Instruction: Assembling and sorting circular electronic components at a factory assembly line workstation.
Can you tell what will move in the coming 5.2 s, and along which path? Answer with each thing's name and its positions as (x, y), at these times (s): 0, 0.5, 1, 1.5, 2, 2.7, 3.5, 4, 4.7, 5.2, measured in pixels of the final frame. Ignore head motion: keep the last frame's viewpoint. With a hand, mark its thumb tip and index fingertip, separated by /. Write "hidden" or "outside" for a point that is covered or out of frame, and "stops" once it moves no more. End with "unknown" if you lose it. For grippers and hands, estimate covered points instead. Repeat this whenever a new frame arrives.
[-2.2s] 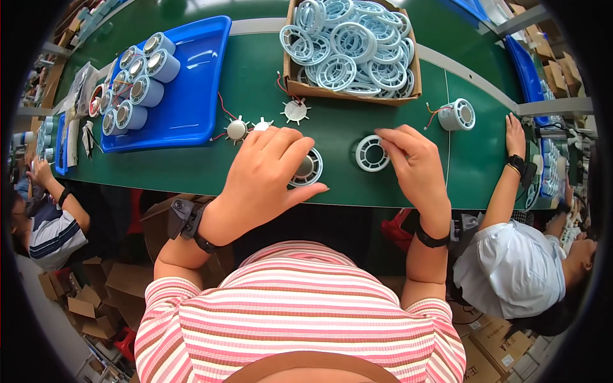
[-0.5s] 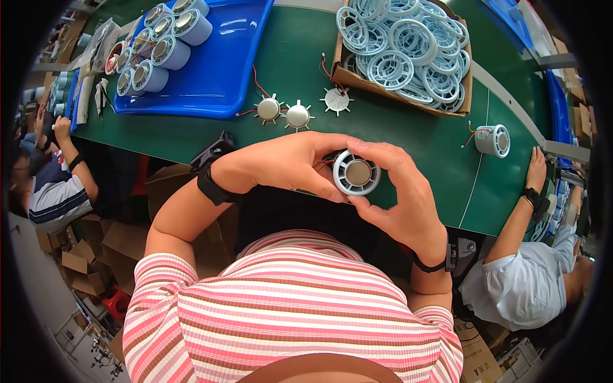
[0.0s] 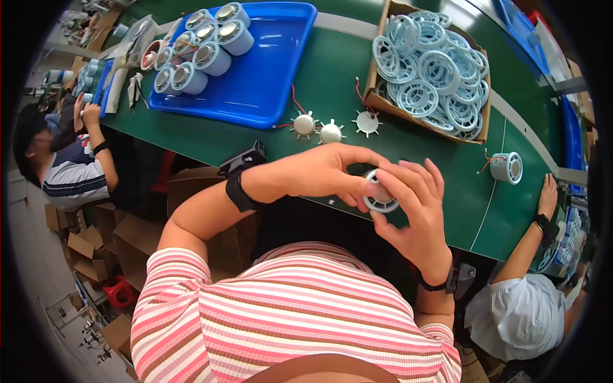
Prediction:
light blue cylindrical motor housing: (380, 191) (510, 200) stops
light blue spoked ring cover: (381, 191) (426, 195) (474, 198) (517, 201) stops
light blue cylindrical motor housing: (212, 59) (220, 64) (264, 108) (351, 185) (384, 188) (385, 192) (383, 190) (475, 171) (503, 171) (503, 171)
light blue spoked ring cover: hidden hidden (441, 153) (412, 169) (387, 189) (387, 192) (385, 190) (482, 173) (511, 173) (511, 173)
light blue cylindrical motor housing: (235, 37) (235, 37) (235, 37) (235, 37) (235, 37) (235, 37) (235, 37) (238, 40) (272, 61) (367, 181)
left hand: (376, 189)/(389, 165) (218, 77)/(216, 49) (266, 126)/(261, 83) (345, 203)/(365, 164) (377, 208)/(394, 165) (382, 201)/(393, 173) (380, 192)/(393, 167) (231, 48)/(252, 22) (259, 86)/(275, 39) (357, 200)/(380, 166)
right hand: (385, 212)/(385, 176) (471, 143)/(475, 123) (448, 165)/(456, 145) (412, 188)/(414, 159) (376, 205)/(394, 165) (379, 210)/(390, 169) (379, 211)/(386, 167) (467, 180)/(486, 155) (440, 73)/(445, 62) (430, 187)/(440, 181)

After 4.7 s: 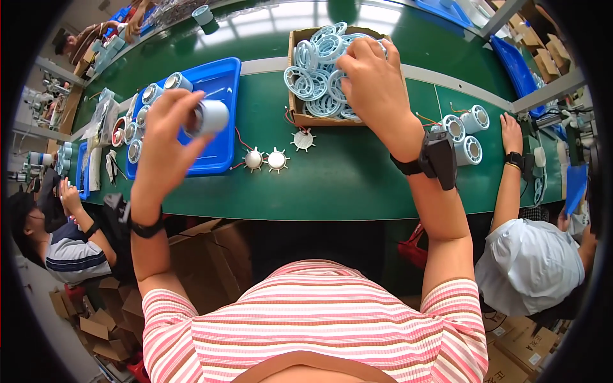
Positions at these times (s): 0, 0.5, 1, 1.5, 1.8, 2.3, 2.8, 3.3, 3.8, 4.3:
light blue cylindrical motor housing: (207, 117) (316, 188) (321, 187) (338, 186) (341, 189) (338, 188) (429, 147) stops
light blue spoked ring cover: hidden (372, 174) (369, 175) (342, 187) (344, 190) (340, 189) (438, 144) stops
light blue cylindrical motor housing: (152, 148) (152, 148) (152, 148) (152, 148) (152, 148) (152, 148) (155, 150) (221, 153) (305, 184) (306, 185)
left hand: (204, 140)/(204, 99) (315, 210)/(321, 172) (324, 211)/(327, 169) (335, 209)/(345, 167) (337, 211)/(349, 169) (333, 194)/(340, 171) (153, 158)/(149, 133) (227, 172)/(214, 128) (315, 206)/(309, 165) (315, 207)/(307, 164)
right hand: (347, 73)/(345, 61) (383, 175)/(391, 166) (367, 198)/(363, 159) (342, 204)/(334, 161) (346, 208)/(334, 166) (346, 206)/(336, 166) (419, 139)/(421, 117) (335, 88)/(327, 85) (372, 171)/(370, 158) (350, 194)/(359, 154)

